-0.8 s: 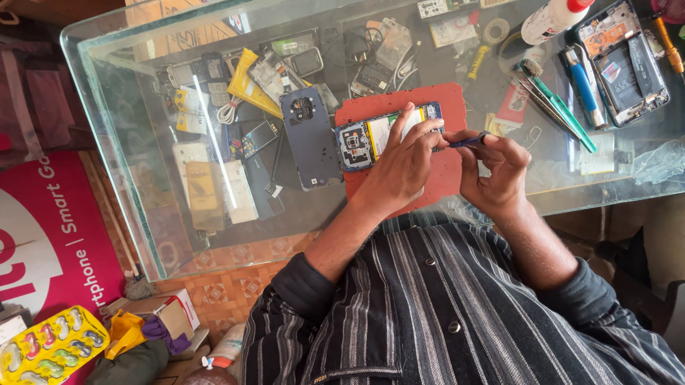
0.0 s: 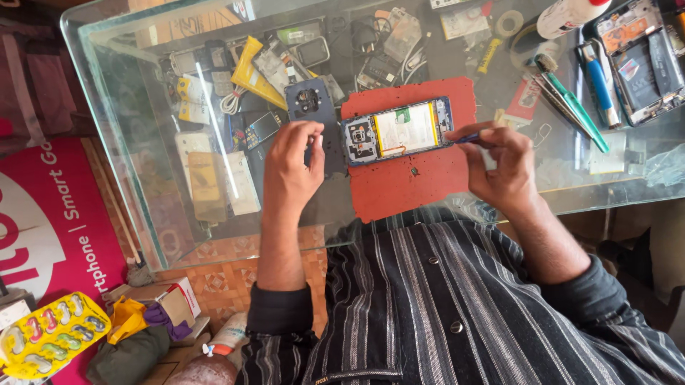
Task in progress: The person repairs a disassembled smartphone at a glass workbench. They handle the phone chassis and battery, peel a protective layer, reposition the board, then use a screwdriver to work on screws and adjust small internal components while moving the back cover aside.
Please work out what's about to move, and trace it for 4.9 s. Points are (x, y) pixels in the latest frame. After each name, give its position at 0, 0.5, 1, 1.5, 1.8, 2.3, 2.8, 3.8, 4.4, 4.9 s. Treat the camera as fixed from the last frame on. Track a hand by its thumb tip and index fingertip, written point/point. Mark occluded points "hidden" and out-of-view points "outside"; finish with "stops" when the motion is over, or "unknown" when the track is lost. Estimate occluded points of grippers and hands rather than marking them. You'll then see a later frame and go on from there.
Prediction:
blue precision screwdriver: (469, 138) (468, 136) (467, 136) (469, 138) (503, 137) (488, 175) (479, 175) (409, 141) (626, 85) outside
left hand: (317, 139)/(317, 128) (325, 156)/(323, 152) (321, 154)/(315, 153) (374, 167)/(357, 161) (422, 168)/(399, 157) (439, 177)/(412, 168) (439, 176)/(418, 165) (382, 159)/(352, 139) (374, 145)/(365, 120) (290, 151)/(282, 140)
right hand: (461, 145)/(490, 133) (459, 146)/(486, 134) (461, 146)/(487, 137) (462, 142)/(487, 134) (476, 143)/(531, 139) (461, 176)/(525, 179) (456, 177)/(514, 184) (406, 149)/(432, 141) (597, 97)/(641, 82) (684, 72)/outside

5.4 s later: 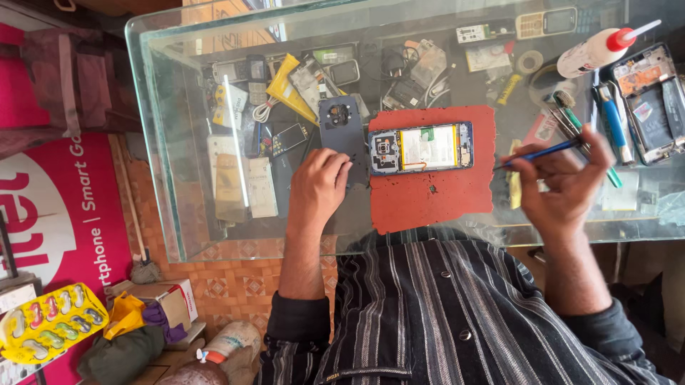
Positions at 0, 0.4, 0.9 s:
blue precision screwdriver: (544, 151) (528, 154) (526, 157)
right hand: (521, 160)/(584, 134) (506, 165)/(559, 136) (506, 167)/(560, 137)

